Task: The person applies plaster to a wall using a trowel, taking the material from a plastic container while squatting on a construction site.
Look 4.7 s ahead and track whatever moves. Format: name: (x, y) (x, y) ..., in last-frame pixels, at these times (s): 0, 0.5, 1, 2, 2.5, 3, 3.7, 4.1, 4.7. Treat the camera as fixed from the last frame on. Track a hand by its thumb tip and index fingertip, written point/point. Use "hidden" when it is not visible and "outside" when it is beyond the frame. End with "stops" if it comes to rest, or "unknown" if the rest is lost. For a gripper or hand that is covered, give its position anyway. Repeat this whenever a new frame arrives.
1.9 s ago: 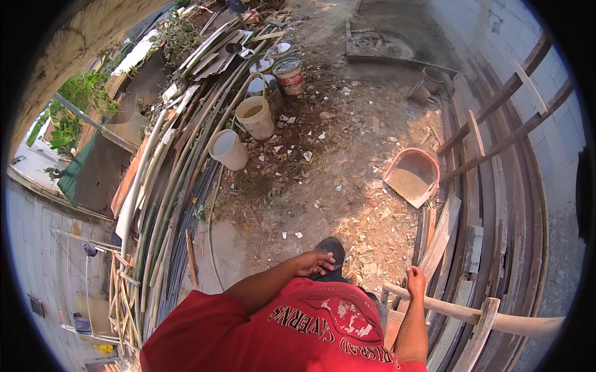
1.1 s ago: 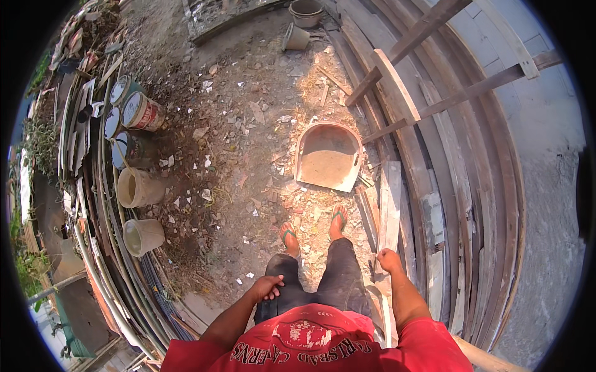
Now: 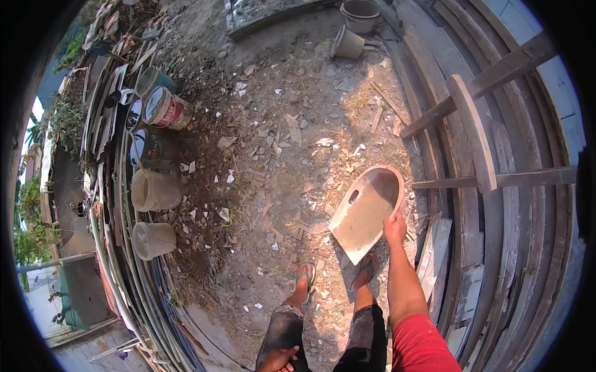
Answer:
pink plastic scoop pan: (369, 212) (422, 309) outside outside outside outside outside outside outside
left hand: (296, 349)/(295, 360) (220, 268)/(225, 269) (237, 294)/(240, 288) (250, 306)/(248, 303) (286, 371)/(285, 366) outside outside outside outside
right hand: (386, 220)/(392, 217) (420, 339)/(432, 333) outside outside outside outside outside outside outside

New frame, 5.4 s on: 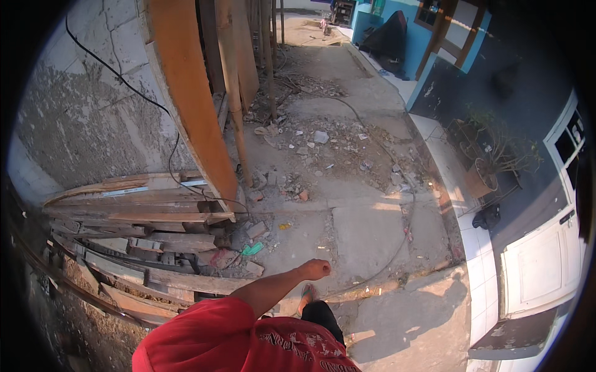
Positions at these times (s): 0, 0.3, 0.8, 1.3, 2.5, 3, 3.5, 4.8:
pink plastic scoop pan: (361, 327) (375, 287) (380, 188) (345, 143) (188, 75) (152, 102) (108, 104) (73, 110)
left hand: (329, 273)/(328, 270) (214, 268)/(213, 267) (258, 225)/(259, 233) (269, 133)/(266, 137) (184, 78)/(181, 77) (145, 106)/(142, 107) (98, 104)/(96, 111) (66, 114)/(65, 115)
right hand: (352, 354)/(359, 358) (375, 293)/(384, 292) (405, 196)/(407, 197) (341, 140)/(343, 140) (190, 69)/(187, 68) (200, 86)/(202, 86) (156, 89)/(158, 91) (133, 94)/(135, 94)

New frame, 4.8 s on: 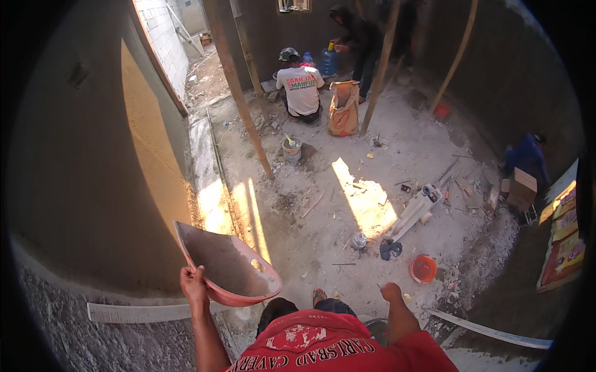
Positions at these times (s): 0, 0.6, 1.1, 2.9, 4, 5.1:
pink plastic scoop pan: (228, 266) (242, 180) (246, 172) (187, 98) (184, 60) (201, 34)
left hand: (201, 265)/(196, 272) (232, 174)/(227, 176) (221, 163)/(222, 168) (173, 96)/(174, 98) (180, 62)/(179, 62) (198, 35)/(197, 35)
right hand: (382, 292)/(384, 292) (338, 238)/(339, 240) (340, 205)/(339, 208) (218, 98)/(221, 99) (219, 77)/(221, 78) (224, 56)/(225, 57)

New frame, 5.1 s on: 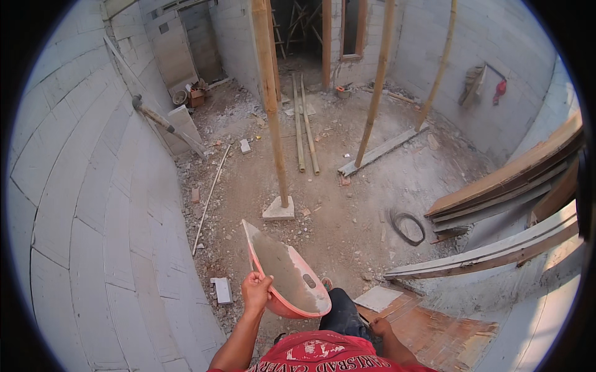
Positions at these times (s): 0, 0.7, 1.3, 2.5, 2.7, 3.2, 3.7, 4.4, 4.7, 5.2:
pink plastic scoop pan: (285, 273) (327, 132) (317, 78) (307, 51) (307, 48) (284, 44) (271, 48) (278, 36) (282, 39) (296, 46)
left hand: (271, 276)/(265, 279) (308, 129)/(304, 130) (313, 76)/(310, 76) (300, 51)/(299, 51) (300, 48)/(299, 48) (277, 43)/(277, 43) (265, 46)/(264, 46) (272, 35)/(271, 35) (276, 34)/(275, 34) (284, 41)/(283, 42)
right hand: (370, 323)/(373, 325) (377, 168)/(376, 171) (359, 146)/(362, 154) (364, 95)/(365, 96) (366, 95)/(368, 96) (313, 55)/(314, 56) (313, 67)/(316, 69) (296, 51)/(297, 54) (293, 44)/(293, 47) (300, 45)/(301, 47)

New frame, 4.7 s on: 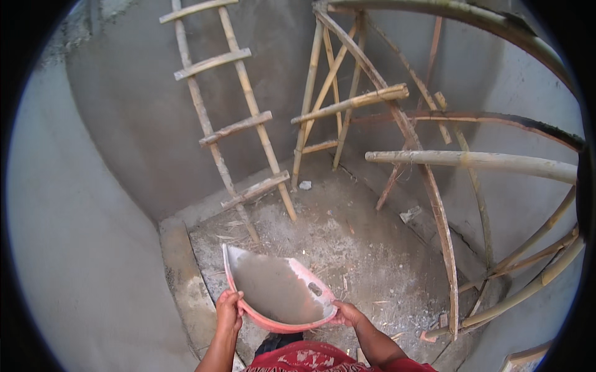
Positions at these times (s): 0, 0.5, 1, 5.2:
pink plastic scoop pan: (279, 291) (325, 224) (331, 178) (338, 179)
metal plastering trowel: (411, 215) (411, 215) (411, 215) (346, 166)
left hand: (241, 290)/(238, 294) (280, 219)/(278, 221) (300, 202)/(298, 202) unknown
right hand: (334, 300)/(329, 305) (345, 241)/(347, 243) (338, 195)/(345, 196) (348, 171)/(349, 169)

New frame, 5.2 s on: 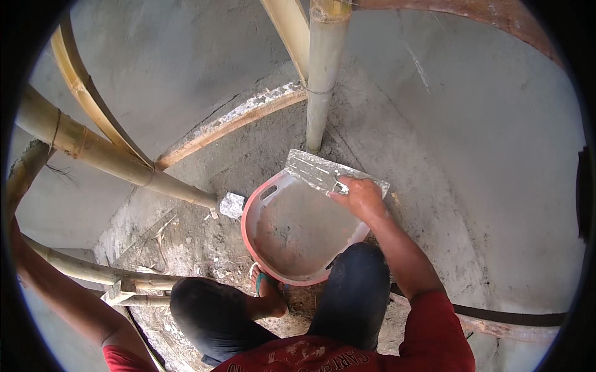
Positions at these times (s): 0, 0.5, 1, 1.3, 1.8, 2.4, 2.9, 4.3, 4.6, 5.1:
pink plastic scoop pan: (303, 228) (303, 221) (268, 185) (277, 187) (275, 186) (268, 198) (299, 210) (298, 201) stops
metal plastering trowel: (335, 177) (361, 190) (361, 156) (375, 158) (372, 158) (356, 144) (401, 156) (354, 176) (408, 178) hidden
right hand: (338, 196)/(346, 180) (363, 200)/(373, 194) (365, 163)/(375, 161) (372, 147)/(385, 153) (368, 140)/(370, 134) (351, 110)/(351, 117) (392, 139)/(399, 150) (359, 190)/(364, 188) (412, 182)/(415, 189) (366, 102)/(370, 108)

